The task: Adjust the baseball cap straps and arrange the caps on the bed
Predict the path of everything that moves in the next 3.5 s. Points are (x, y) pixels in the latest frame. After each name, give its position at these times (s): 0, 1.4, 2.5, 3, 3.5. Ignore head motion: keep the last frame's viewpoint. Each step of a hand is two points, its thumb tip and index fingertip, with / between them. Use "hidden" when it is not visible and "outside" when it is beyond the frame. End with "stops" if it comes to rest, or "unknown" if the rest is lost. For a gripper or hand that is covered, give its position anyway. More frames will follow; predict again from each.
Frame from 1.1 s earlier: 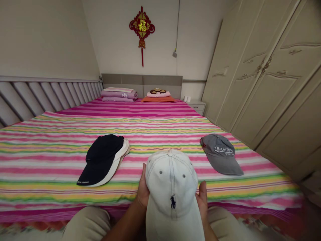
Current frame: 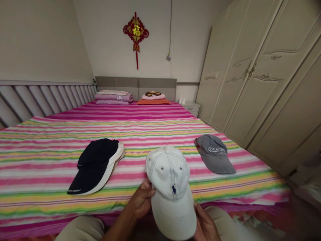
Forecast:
pale cap with polo logo: (171, 189) (186, 143) (190, 152) stops
left hand: (158, 193)/(159, 179) (161, 190)/(161, 185) stops
right hand: (196, 205)/(189, 197) (196, 156)/(197, 153) (197, 166)/(199, 166) (191, 167)/(193, 171) unknown

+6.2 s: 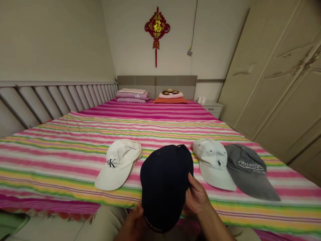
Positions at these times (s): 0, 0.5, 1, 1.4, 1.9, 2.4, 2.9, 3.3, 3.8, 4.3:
navy baseball cap: (166, 185) (171, 192) (171, 203) (180, 215) (180, 220) (181, 225) (183, 229) stops
left hand: (144, 208)/(147, 200) (143, 183)/(148, 179) (142, 174)/(144, 174) (149, 180)/(154, 178) (164, 174)/(166, 169) (177, 181)/(177, 177) (185, 194)/(184, 181) (182, 187)/(182, 180) (176, 184)/(179, 179) (178, 189)/(178, 181)
right hand: (187, 172)/(177, 167) (197, 191)/(184, 180) (204, 199)/(197, 189) (217, 213)/(206, 196) (222, 217)/(205, 204) (197, 181)/(193, 183) (184, 181)/(191, 191) (189, 177)/(191, 191) (192, 187)/(198, 197) (188, 187)/(193, 199)

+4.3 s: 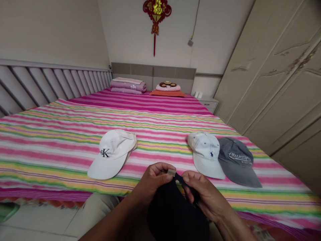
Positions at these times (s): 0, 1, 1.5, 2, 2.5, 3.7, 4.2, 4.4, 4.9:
navy baseball cap: (175, 213) (175, 216) (174, 217) (173, 218) (172, 217) (171, 221) (171, 224) stops
left hand: (173, 177)/(173, 170) (176, 183)/(175, 173) (175, 184)/(176, 174) (174, 184)/(175, 175) (174, 184)/(173, 175) (175, 192)/(173, 182) (174, 195)/(172, 184) (176, 199)/(173, 188) (172, 195)/(169, 184)
right hand: (183, 175)/(187, 186) (180, 176)/(181, 183) (179, 177)/(181, 184) (177, 177)/(180, 186) (176, 178)/(178, 183) (177, 184)/(183, 181) (178, 190)/(183, 185) (178, 191)/(184, 186) (176, 191)/(179, 199)

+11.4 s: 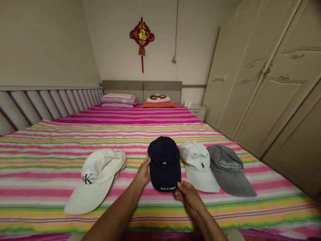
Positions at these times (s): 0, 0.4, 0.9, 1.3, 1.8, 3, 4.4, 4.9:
white CK baseball cap: (95, 179) (95, 179) (95, 179) (95, 179) (95, 179) (78, 180) (153, 214) (151, 221)
left hand: (153, 157)/(154, 155) (159, 160)/(156, 155) (160, 160)/(155, 155) (160, 161)/(157, 159) (140, 181)/(138, 177) (68, 205)/(65, 211) (126, 209)/(133, 206) (127, 203)/(131, 198)
right hand: (175, 182)/(179, 186) (176, 178)/(179, 182) (178, 179)/(182, 183) (179, 180)/(185, 181) (173, 198)/(174, 201) (162, 213)/(161, 218) unknown

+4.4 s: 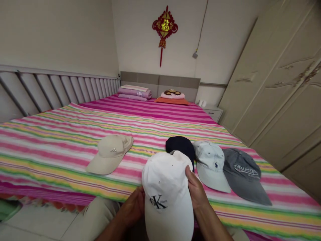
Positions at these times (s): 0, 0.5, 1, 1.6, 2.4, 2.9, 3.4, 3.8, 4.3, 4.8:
white CK baseball cap: (168, 194) (169, 198) (170, 203) (171, 213) (170, 213) (175, 216) (181, 219) (179, 219) (179, 222) (179, 222)
left hand: (143, 186)/(148, 185) (146, 181)/(149, 177) (147, 177)/(153, 174) (163, 177)/(161, 180) (181, 181)/(181, 176) (184, 182)/(184, 176) (183, 177)/(185, 175) (185, 181)/(185, 176) (187, 187)/(190, 180) (186, 187)/(185, 180)

